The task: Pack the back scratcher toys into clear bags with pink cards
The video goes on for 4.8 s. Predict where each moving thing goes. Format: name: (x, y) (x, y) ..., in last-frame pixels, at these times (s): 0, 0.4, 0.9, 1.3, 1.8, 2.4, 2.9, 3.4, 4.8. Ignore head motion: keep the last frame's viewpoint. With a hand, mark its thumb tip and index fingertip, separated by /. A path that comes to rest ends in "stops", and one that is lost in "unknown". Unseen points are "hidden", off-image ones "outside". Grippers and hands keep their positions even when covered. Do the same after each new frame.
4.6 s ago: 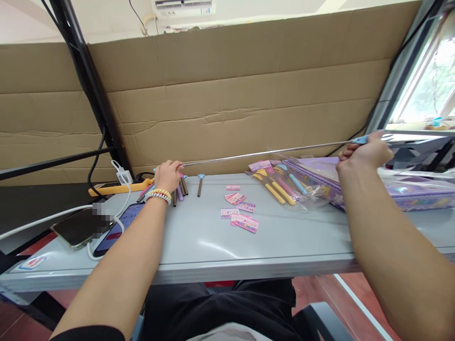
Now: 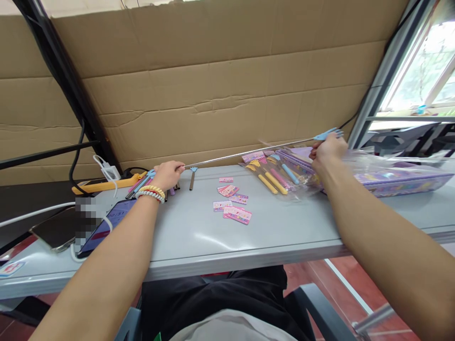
blue telescopic back scratcher: (245, 153) (210, 175) (210, 175) (213, 178) (211, 178) (209, 182) (209, 183) (210, 183) (221, 174)
long clear plastic bag: hidden hidden hidden hidden hidden hidden (311, 162) hidden (238, 170)
left hand: (183, 167)/(186, 169) (215, 176)/(215, 179) (217, 176)/(216, 180) (220, 178)/(218, 184) (223, 178)/(224, 180) (220, 180)/(220, 183) (220, 181)/(220, 185) (220, 182)/(220, 185) (224, 178)/(226, 172)

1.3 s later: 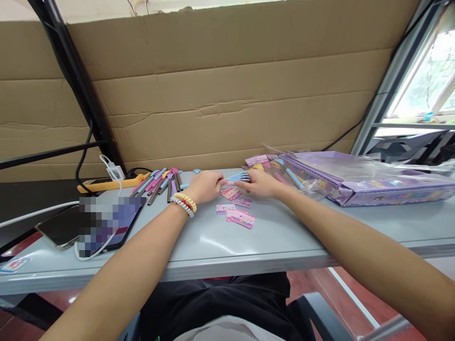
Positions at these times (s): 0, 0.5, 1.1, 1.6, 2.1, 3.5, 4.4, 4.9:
blue telescopic back scratcher: (216, 181) (215, 181) (213, 185) (213, 185) (213, 185) (225, 177) (272, 186) (270, 188)
long clear plastic bag: hidden hidden hidden (316, 167) hidden (243, 173) (234, 169) (236, 173)
left hand: (223, 180)/(222, 186) (227, 181)/(227, 183) (223, 183)/(224, 186) (224, 184)/(224, 187) (223, 184)/(223, 188) (227, 180)/(230, 175) (229, 182)/(226, 159) (233, 183)/(229, 161)
right hand: (234, 183)/(248, 188) (243, 169)/(250, 183) (303, 163)/(317, 156) (303, 171)/(307, 166) unknown

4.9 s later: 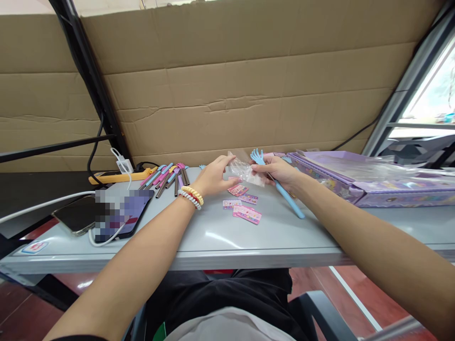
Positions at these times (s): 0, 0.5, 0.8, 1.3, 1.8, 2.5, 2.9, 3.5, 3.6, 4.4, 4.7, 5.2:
long clear plastic bag: (243, 170) (244, 168) (243, 172) (242, 170) (236, 164) (236, 166) (236, 163) (239, 165) (239, 164) (240, 164) (241, 164) (242, 156)
left hand: (240, 180)/(236, 157) (235, 177)/(231, 155) (234, 178)/(229, 158) (223, 166)/(221, 156) (213, 158)/(215, 159) (204, 165)/(208, 164) (208, 161)/(210, 163) (209, 163)/(212, 164) (210, 165)/(212, 165) (212, 167)/(212, 165) (217, 165)/(212, 169) (224, 156)/(221, 147)
right hand: (249, 167)/(251, 167) (250, 164)/(258, 168) (248, 170)/(257, 174) (250, 164)/(259, 171) (252, 163)/(255, 162) (254, 172)/(254, 161) (253, 163)/(256, 162) (257, 160)/(263, 157) (259, 161)/(262, 157) (270, 169)/(261, 157) (267, 168)/(261, 158) (261, 171)/(259, 162)

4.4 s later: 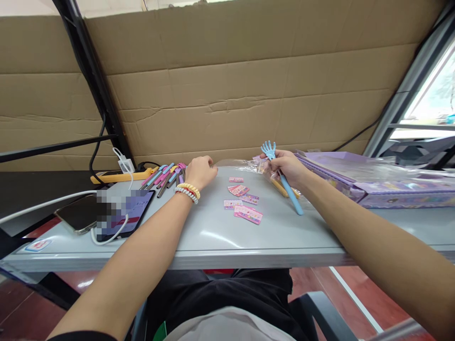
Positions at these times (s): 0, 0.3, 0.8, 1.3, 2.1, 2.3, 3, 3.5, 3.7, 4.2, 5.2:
blue telescopic back scratcher: (283, 180) (283, 180) (282, 182) (282, 183) (279, 186) (278, 187) (277, 187) (275, 188) (275, 187) (274, 186) (271, 172)
long clear plastic bag: (242, 164) (243, 164) (243, 156) (241, 161) (230, 163) (229, 165) (229, 154) (227, 153) (228, 153) (223, 151) (222, 150)
left hand: (213, 167)/(213, 165) (219, 165)/(213, 169) (226, 156)/(222, 147) (230, 172)/(232, 166) (251, 183)/(253, 177) (252, 182)/(252, 180) (240, 173)/(238, 169) (233, 167)/(232, 163) (234, 167)/(232, 164) (229, 164)/(228, 166) (226, 161)/(226, 165)
right hand: (272, 169)/(262, 157) (269, 168)/(262, 158) (262, 171)/(260, 162) (260, 173)/(257, 165) (255, 183)/(251, 174) (256, 184)/(251, 174) (249, 182)/(251, 178) (246, 184)/(251, 182) (245, 180)/(250, 183) (246, 175)/(253, 182) (255, 160)/(266, 172)

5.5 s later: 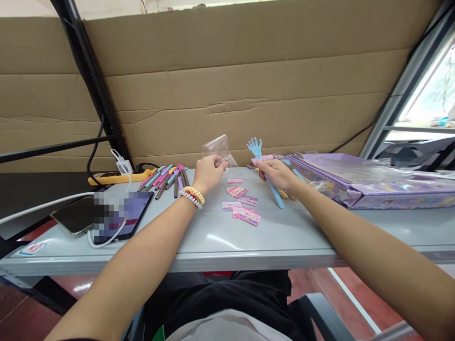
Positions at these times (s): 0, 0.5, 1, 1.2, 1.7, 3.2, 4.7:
blue telescopic back scratcher: (267, 175) (267, 176) (263, 180) (263, 180) (266, 176) (291, 158) (270, 169)
long clear plastic bag: (220, 152) (221, 153) (216, 150) (216, 151) (214, 154) (255, 158) (230, 147)
left hand: (225, 163)/(225, 168) (227, 165)/(226, 169) (226, 162)/(224, 168) (226, 161)/(224, 167) (226, 165)/(223, 168) (230, 185)/(227, 184) (246, 174)/(234, 138)
right hand: (255, 161)/(264, 178) (255, 157)/(263, 175) (246, 175)/(257, 189) (247, 176)/(256, 187) (249, 176)/(263, 180) (276, 152)/(291, 139) (256, 172)/(249, 146)

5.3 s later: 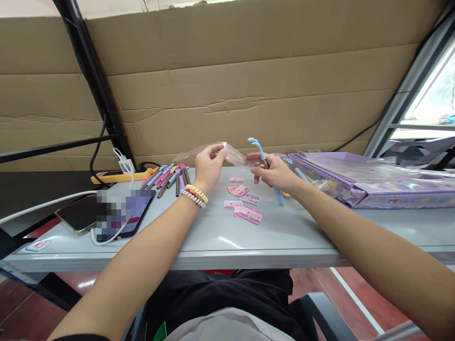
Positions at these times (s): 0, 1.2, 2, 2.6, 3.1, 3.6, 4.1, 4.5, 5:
long clear plastic bag: (217, 151) (237, 164) (241, 162) (232, 165) (229, 158) (229, 158) (226, 155) stops
left hand: (227, 151)/(227, 147) (234, 164)/(226, 160) (244, 171)/(236, 175) (245, 172)/(243, 180) (240, 160)/(241, 166) (241, 162)/(241, 167) (235, 156)/(236, 162) stops
right hand: (249, 171)/(245, 159) (253, 174)/(250, 171) (251, 176)/(248, 174) (248, 176)/(245, 174) (251, 164)/(248, 181) (246, 167)/(248, 183) stops

